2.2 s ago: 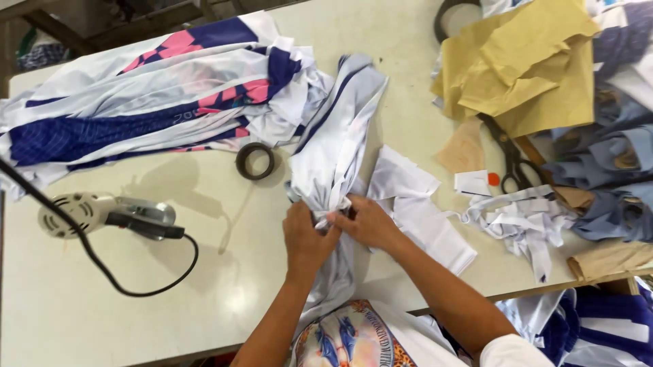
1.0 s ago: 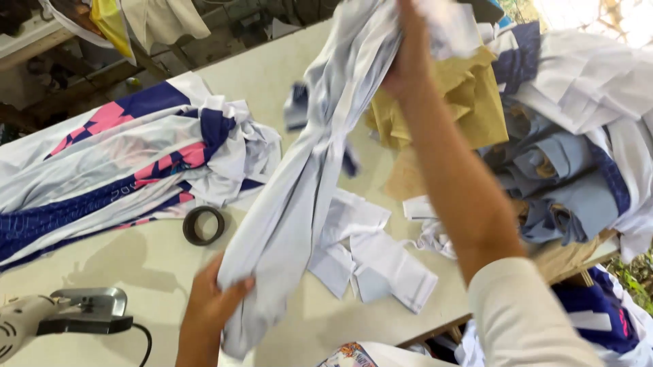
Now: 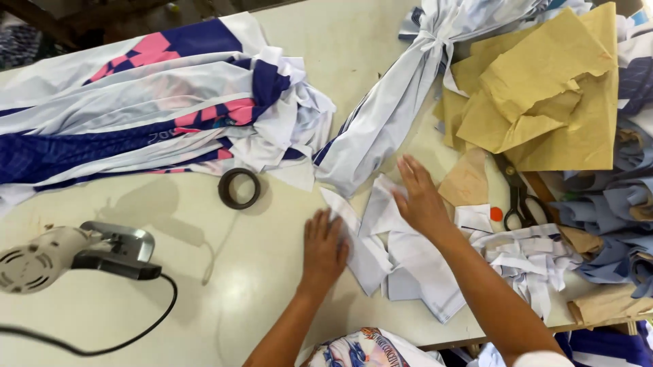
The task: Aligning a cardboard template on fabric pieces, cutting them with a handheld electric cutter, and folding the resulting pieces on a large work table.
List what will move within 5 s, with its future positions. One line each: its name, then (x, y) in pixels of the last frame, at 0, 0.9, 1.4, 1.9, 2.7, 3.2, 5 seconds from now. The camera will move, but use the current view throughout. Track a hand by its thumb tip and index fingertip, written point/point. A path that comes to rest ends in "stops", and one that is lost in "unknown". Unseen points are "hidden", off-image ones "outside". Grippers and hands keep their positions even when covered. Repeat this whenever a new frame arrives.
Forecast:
tied bundle of pale fabric pieces: (416, 69) (465, 14) (441, 66) stops
bunch of white fabric offcuts: (393, 250) (393, 250) (393, 250) (388, 245) (404, 262) (261, 331) hidden
handheld electric fabric cutter: (73, 255) (73, 255) (73, 255) (73, 255) (73, 255) (73, 255) (403, 185)
left hand: (345, 238)/(338, 217) (346, 247)/(345, 230) (357, 248)/(339, 218) (383, 284)/(367, 236) (394, 295)/(411, 250) (273, 344)/(262, 335) unknown
right hand: (396, 190)/(393, 160) (458, 52)/(485, 39) (429, 256)/(448, 233) (405, 275)/(417, 263) (427, 262)/(429, 251) (552, 245)/(577, 237) (397, 214)/(404, 233)

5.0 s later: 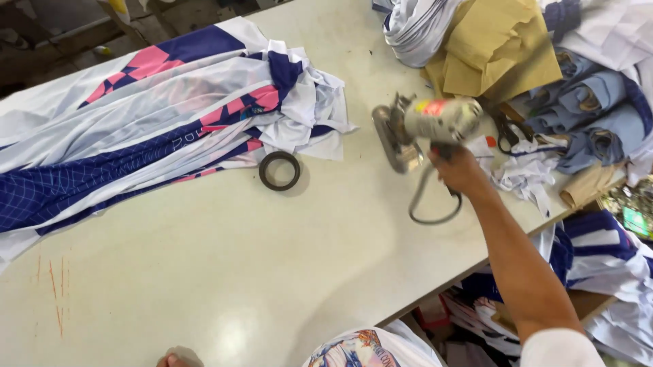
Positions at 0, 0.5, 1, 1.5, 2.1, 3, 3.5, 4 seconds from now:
handheld electric fabric cutter: (428, 124) (363, 4) (361, 16) stops
dark tape roll: (280, 171) (280, 171) (285, 173) outside (282, 300) (418, 88) (418, 88) hidden
stack of navy, pink and white printed fabric: (168, 127) (168, 127) (168, 127) (170, 126) (152, 203) (159, 216) (171, 281) (229, 282)
right hand: (428, 152)/(436, 169) (364, 29)/(367, 35) (325, 138)/(322, 121) (232, 134)/(247, 89) (284, 296)/(295, 266) (373, 257)/(390, 243) (363, 263)/(396, 241) (390, 222)/(414, 210)

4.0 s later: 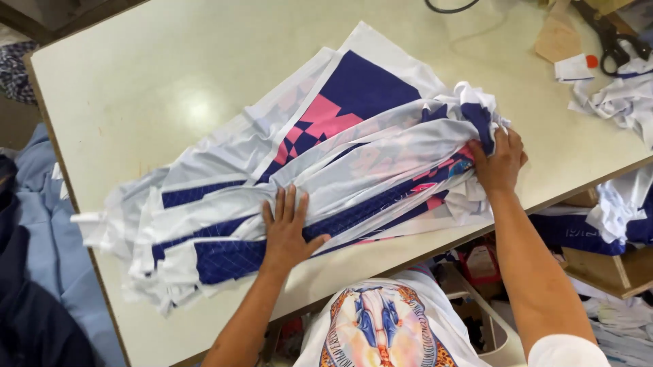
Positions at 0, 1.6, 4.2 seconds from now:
stack of navy, pink and white printed fabric: (311, 178) (332, 150) (122, 144)
navy and pink number 22 jersey panel: hidden (175, 356) (337, 166)
left hand: (326, 234)/(304, 194) outside (361, 233)/(349, 214)
right hand: (466, 143)/(494, 129) (317, 182)/(315, 164) (618, 344)/(612, 337)

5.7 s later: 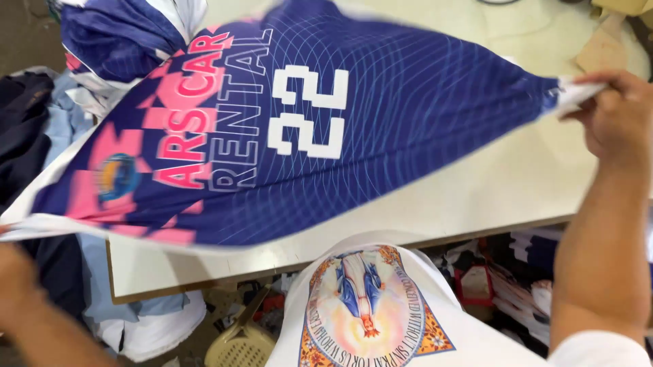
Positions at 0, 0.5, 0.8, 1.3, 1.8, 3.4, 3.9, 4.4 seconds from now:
navy and pink number 22 jersey panel: (296, 122) (267, 124) (270, 127) (276, 143) (312, 169) (299, 155) (276, 121) (259, 96)
left hand: (28, 239)/(35, 226) (144, 233)/(137, 226) (147, 241)/(138, 231) (171, 197)/(160, 191) (345, 235)/(347, 211) (102, 176)/(99, 154) unknown
right hand: (594, 89)/(587, 74) (395, 167)/(433, 146) (439, 170)/(452, 162) (398, 204)/(405, 194) (375, 167)/(380, 145) (538, 152)/(548, 144) unknown

